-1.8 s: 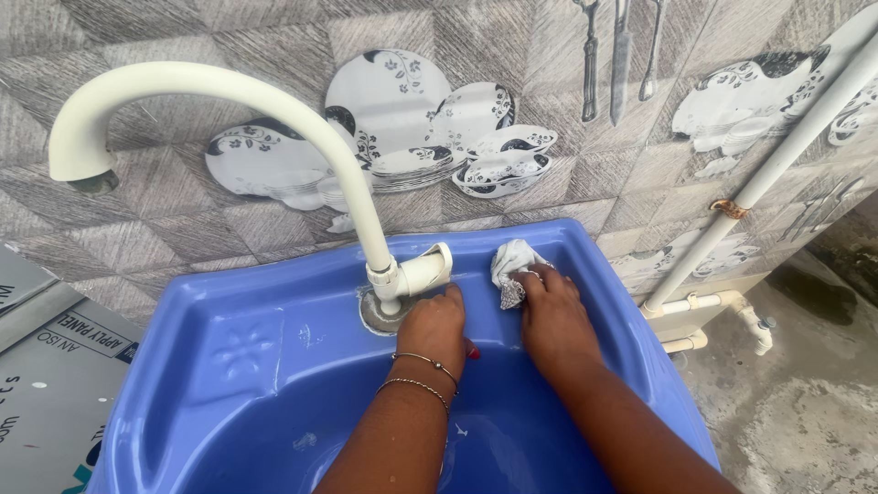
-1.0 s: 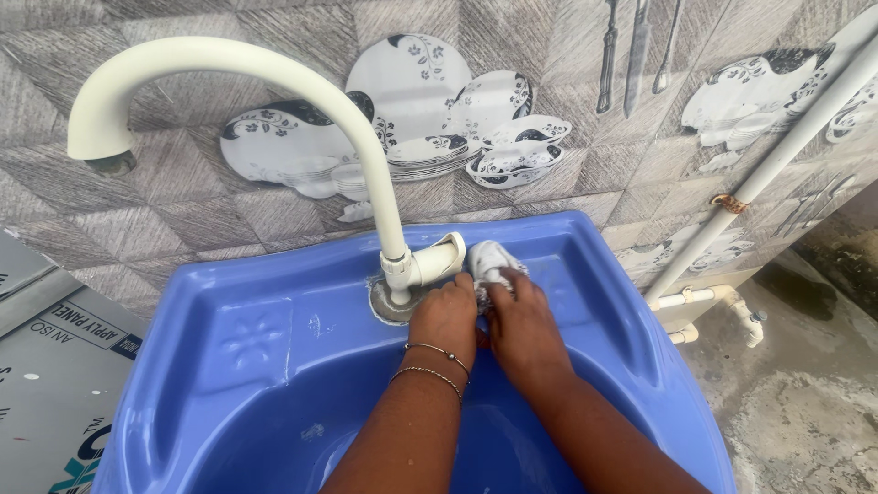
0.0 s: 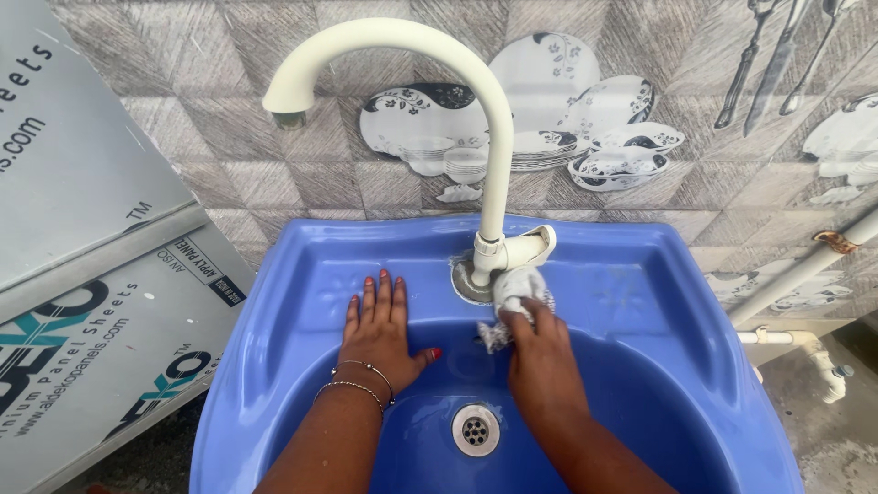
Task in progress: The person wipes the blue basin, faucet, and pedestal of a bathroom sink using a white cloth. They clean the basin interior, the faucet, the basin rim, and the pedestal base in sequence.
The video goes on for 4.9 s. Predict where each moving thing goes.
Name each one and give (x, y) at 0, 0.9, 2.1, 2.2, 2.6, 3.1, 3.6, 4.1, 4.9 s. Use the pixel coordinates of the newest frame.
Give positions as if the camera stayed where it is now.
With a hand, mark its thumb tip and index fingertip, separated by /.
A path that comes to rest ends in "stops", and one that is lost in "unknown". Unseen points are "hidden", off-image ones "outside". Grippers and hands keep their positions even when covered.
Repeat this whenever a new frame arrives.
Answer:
white patterned cloth: (517, 299) (436, 264) (394, 266) (396, 269) (399, 273) (332, 266) (328, 224) (419, 243) (407, 249)
left hand: (438, 354)/(397, 277) (411, 343)/(379, 271) (375, 317)/(363, 265) (345, 299)/(329, 243) (323, 291)/(296, 242) (322, 274)/(298, 237) (311, 295)/(297, 237) (310, 293)/(300, 237) (317, 282)/(303, 236)
right hand: (524, 344)/(504, 313) (431, 296)/(428, 269) (400, 293)/(400, 268) (403, 296)/(403, 272) (399, 303)/(398, 277) (337, 297)/(335, 270) (346, 264)/(326, 228) (440, 261)/(422, 224) (397, 290)/(398, 248)

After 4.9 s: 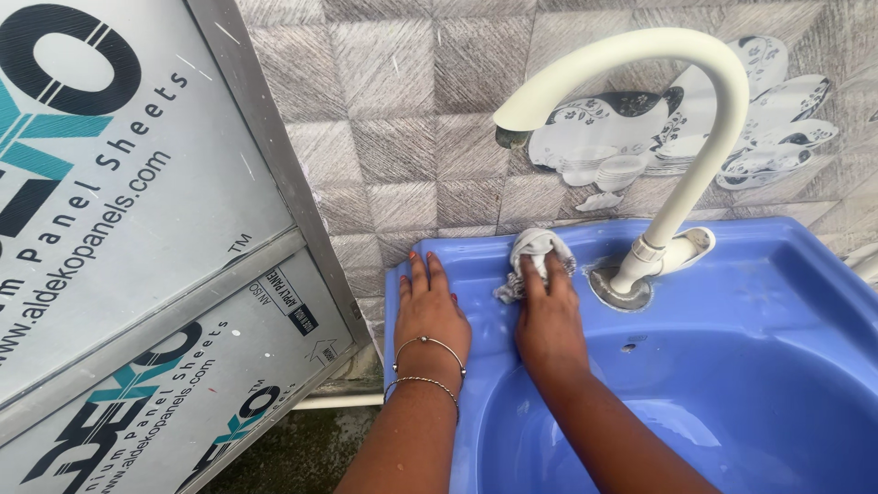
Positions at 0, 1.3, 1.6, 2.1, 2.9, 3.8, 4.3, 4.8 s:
white patterned cloth: (536, 258) (576, 272) (621, 301) (686, 280) (739, 280) (817, 325) outside (703, 37)
cream curved faucet spout: (694, 48) (694, 48) (694, 48) (694, 48) (694, 48) (694, 48) (664, 37) (639, 65)
left hand: (449, 297)/(427, 251) (560, 332)/(532, 286) (570, 329)/(528, 284) (600, 334)/(536, 275) (594, 333)/(534, 276) (461, 172)/(451, 167) (653, 57)/outside (619, 80)/(596, 57)
right hand: (530, 300)/(526, 257) (579, 307)/(566, 281) (645, 350)/(618, 317) (662, 313)/(662, 286) (742, 310)/(741, 282) (835, 324)/(803, 290) outside (705, 109)/outside

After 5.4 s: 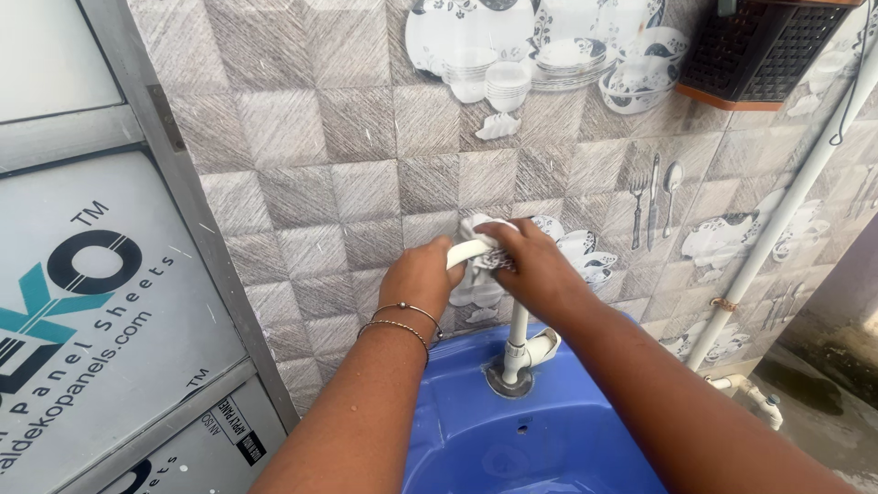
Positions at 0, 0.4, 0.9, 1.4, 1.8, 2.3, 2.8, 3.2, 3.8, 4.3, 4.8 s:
white patterned cloth: (484, 248) (520, 272) (469, 219) (519, 327) (518, 255) (591, 255) (634, 239) (580, 252) (645, 317) (598, 262) (601, 254)
cream curved faucet spout: (476, 248) (485, 250) (475, 247) (485, 252) (499, 257) (554, 267) (558, 262) (552, 261) (568, 262) (558, 268) (560, 267)
left hand: (460, 267)/(450, 256) (457, 270)/(446, 263) (459, 255)/(453, 241) (501, 248)/(467, 250) (523, 260)/(485, 268) (577, 246)/(587, 266) (575, 248)/(589, 260) (555, 297)/(584, 304) (570, 297)/(601, 293) (566, 300)/(590, 287) (559, 306)/(587, 309)
right hand: (499, 273)/(482, 232) (510, 279)/(508, 247) (480, 252)/(462, 211) (510, 321)/(516, 300) (515, 273)/(509, 239) (594, 257)/(574, 232) (645, 228)/(622, 208) (580, 253)/(579, 232) (645, 359)/(640, 316) (597, 297)/(587, 265) (606, 276)/(590, 257)

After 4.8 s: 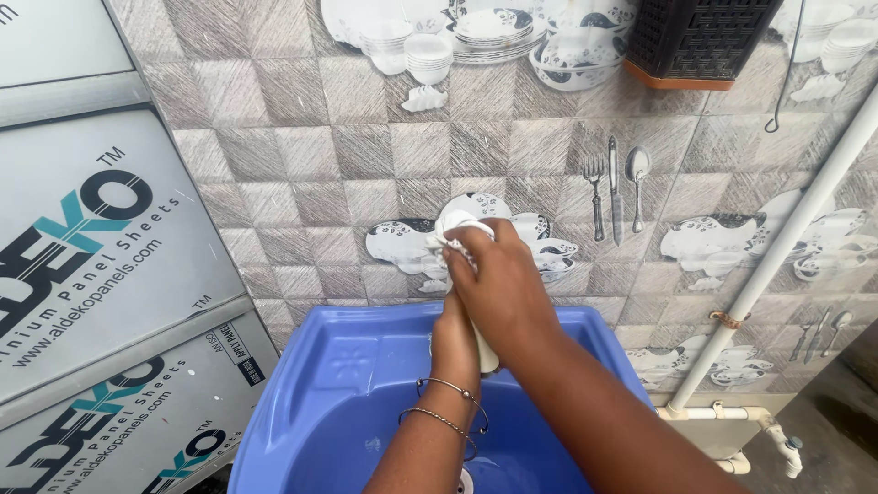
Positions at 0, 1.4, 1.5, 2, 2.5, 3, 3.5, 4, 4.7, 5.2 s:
white patterned cloth: (457, 235) (478, 292) (484, 309) (493, 335) (460, 284) (458, 315) (447, 240) (460, 229) (452, 229) (453, 219)
cream curved faucet spout: (461, 250) (458, 242) (463, 245) (483, 242) (499, 234) (508, 239) (492, 259) (481, 272) (459, 266) (457, 267)
left hand: (453, 286)/(490, 295) (437, 280)/(483, 274) (430, 272)/(489, 273) (468, 269)/(506, 270) (465, 275)/(500, 279) (462, 267)/(505, 286) (429, 260)/(491, 283) (481, 280)/(450, 254) (480, 265)/(457, 236) (480, 260)/(459, 234)
right hand: (450, 255)/(453, 237) (471, 338)/(471, 290) (477, 361)/(489, 309) (486, 335)/(493, 317) (459, 349)/(459, 290) (446, 375)/(451, 316) (437, 256)/(455, 236) (454, 223)/(454, 235) (468, 227)/(457, 243) (467, 213)/(453, 225)

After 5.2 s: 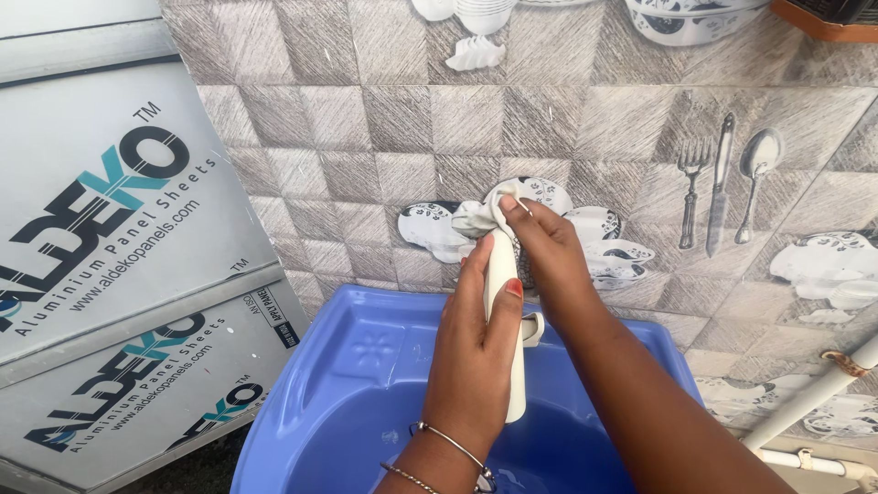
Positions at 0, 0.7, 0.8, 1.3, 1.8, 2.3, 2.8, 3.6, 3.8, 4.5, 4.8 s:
white patterned cloth: (488, 213) (512, 247) (515, 251) (478, 231) (484, 231) (483, 291) (423, 396) (376, 424) (384, 482) outside (367, 491)
cream curved faucet spout: (501, 254) (502, 248) (500, 248) (502, 261) (519, 254) (539, 229) (563, 243) stops
left hand: (512, 284)/(491, 238) (514, 279)/(490, 238) (509, 282)/(492, 243) (508, 281)/(502, 245) (482, 309)/(541, 342) (496, 322)/(542, 326) (403, 363)/(423, 361) (350, 429)/(363, 384) (346, 426)/(364, 380) stops
right hand: (508, 208)/(489, 219) (512, 275)/(491, 279) (510, 254)/(491, 260) (470, 252)/(482, 242) (473, 245)/(489, 229) (469, 351)/(467, 295) (400, 450)/(407, 399) (353, 458)/(362, 423) outside/(382, 469) outside outside/(363, 468)

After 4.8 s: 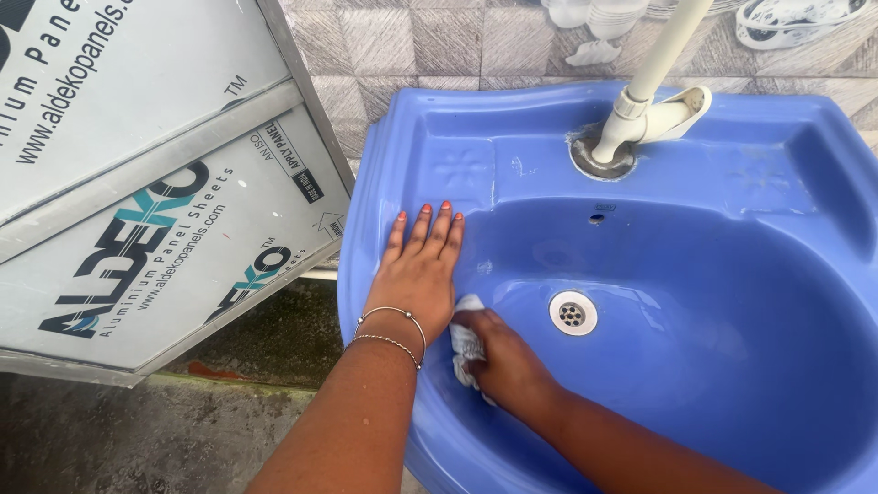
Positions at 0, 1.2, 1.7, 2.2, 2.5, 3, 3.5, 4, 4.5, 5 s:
white patterned cloth: (468, 343) (491, 295) (479, 347) (477, 386) (462, 368) (523, 368) (476, 408) (561, 438) (792, 441) outside
left hand: (441, 268)/(455, 213) (447, 263)/(457, 212) (456, 260)/(449, 216) (461, 254)/(449, 215) (458, 255)/(444, 216) (457, 254)/(446, 216) (455, 286)/(446, 224) (537, 417)/(520, 435) (548, 419)/(518, 429) (561, 428)/(530, 433)
right hand: (470, 367)/(457, 320) (497, 298)/(490, 268) (479, 331)/(472, 309) (499, 413)/(474, 377) (474, 363)/(459, 347) (550, 366)/(524, 355) (469, 404)/(481, 406) (559, 428)/(562, 418) (767, 465)/(769, 430) outside

